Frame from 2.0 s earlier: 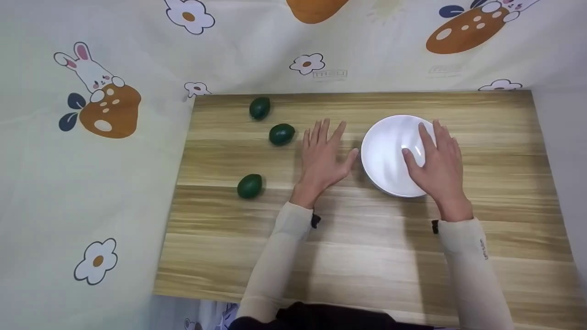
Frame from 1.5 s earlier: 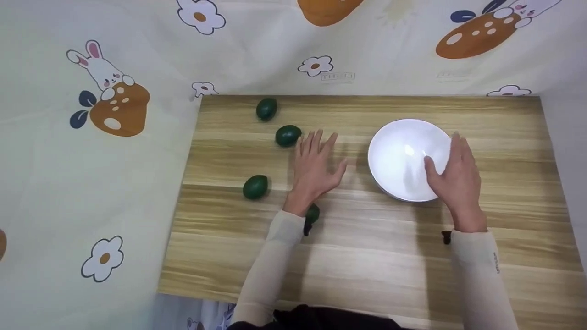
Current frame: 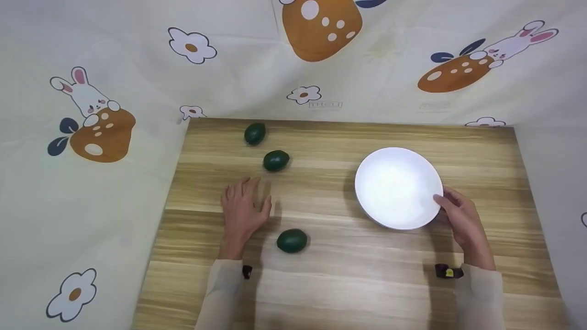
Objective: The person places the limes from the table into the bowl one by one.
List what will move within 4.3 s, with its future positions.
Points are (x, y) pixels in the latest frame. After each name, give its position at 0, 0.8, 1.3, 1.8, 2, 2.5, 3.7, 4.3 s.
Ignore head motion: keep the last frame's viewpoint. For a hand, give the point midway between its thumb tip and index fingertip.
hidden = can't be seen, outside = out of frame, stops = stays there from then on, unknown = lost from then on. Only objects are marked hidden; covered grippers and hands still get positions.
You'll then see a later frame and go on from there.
dark green lime: hidden (244, 210) (246, 212) (246, 213) (246, 214) (244, 214) (251, 212) (255, 207)
left hand: (260, 189) (244, 198) (247, 202) (250, 208) (250, 209) (247, 211) (251, 210) (256, 205)

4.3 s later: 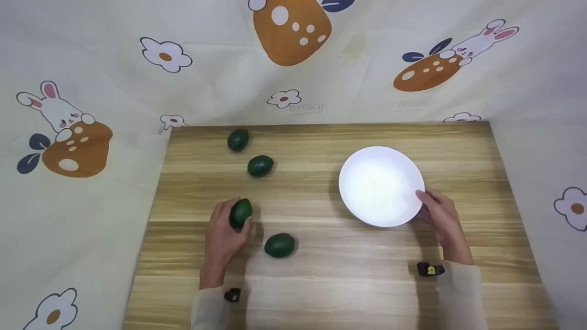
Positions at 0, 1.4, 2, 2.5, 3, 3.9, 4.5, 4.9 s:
dark green lime: (240, 214) (256, 208) (266, 202) (276, 199) (288, 199) (309, 193) (316, 190) (323, 187)
left hand: (242, 211) (257, 207) (268, 201) (278, 199) (290, 198) (310, 192) (318, 188) (325, 185)

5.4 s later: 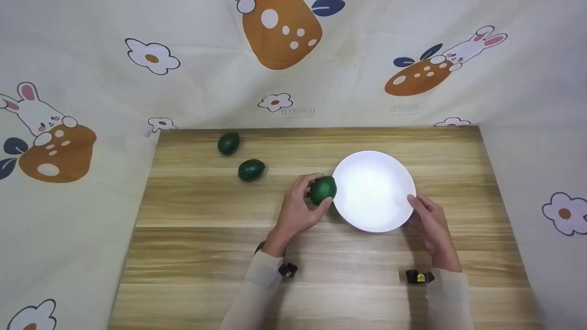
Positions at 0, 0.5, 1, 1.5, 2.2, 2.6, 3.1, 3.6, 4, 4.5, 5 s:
dark green lime: (322, 191) (329, 189) (337, 186) (348, 183) (361, 182) (367, 180) (371, 178) (376, 179) (374, 186) stops
left hand: (324, 189) (332, 189) (339, 187) (352, 184) (365, 183) (370, 182) (374, 181) (377, 182) (380, 179) (377, 181) (369, 183)

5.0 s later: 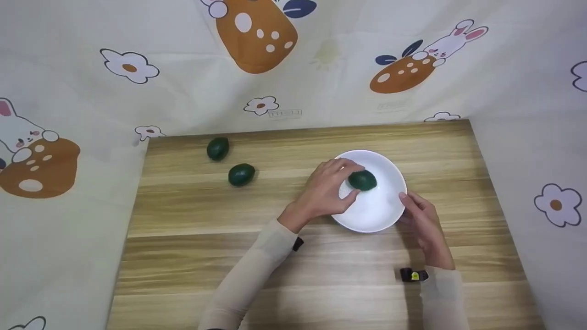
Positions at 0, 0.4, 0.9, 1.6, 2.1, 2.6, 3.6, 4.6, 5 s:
left hand: (358, 183) (349, 187) (334, 190) (315, 197) (303, 207) (294, 220) (281, 236) (274, 253) (270, 258)

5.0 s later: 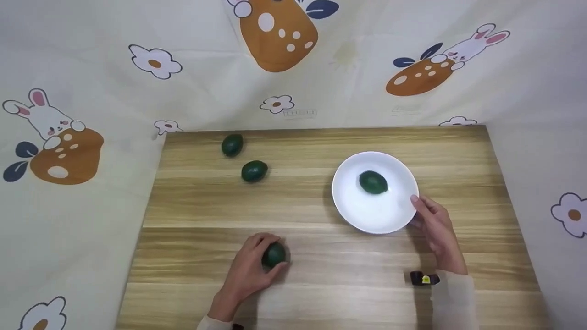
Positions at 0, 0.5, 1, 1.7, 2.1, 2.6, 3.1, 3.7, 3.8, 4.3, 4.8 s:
dark green lime: (273, 255) (272, 257) (271, 256) (277, 241) (281, 235) (285, 233) (291, 227) (300, 220) (302, 219) (308, 213) (314, 207)
left hand: (280, 254) (277, 256) (279, 254) (281, 241) (284, 235) (289, 232) (294, 228) (303, 220) (305, 219) (311, 213) (316, 207)

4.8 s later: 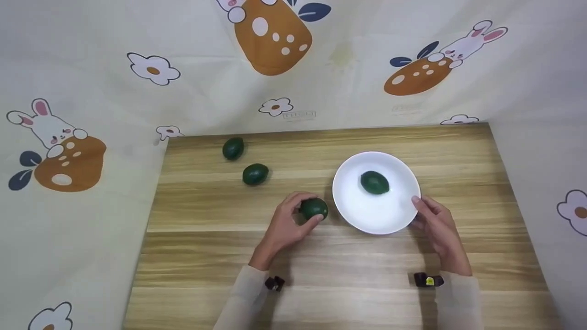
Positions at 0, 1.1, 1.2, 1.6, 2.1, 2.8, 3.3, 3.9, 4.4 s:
dark green lime: (314, 209) (324, 192) (326, 191) (334, 187) (342, 181) (352, 180) (355, 180) (362, 178) (363, 180)
left hand: (317, 209) (328, 193) (330, 192) (338, 187) (347, 183) (358, 182) (362, 183) (369, 181) (370, 183)

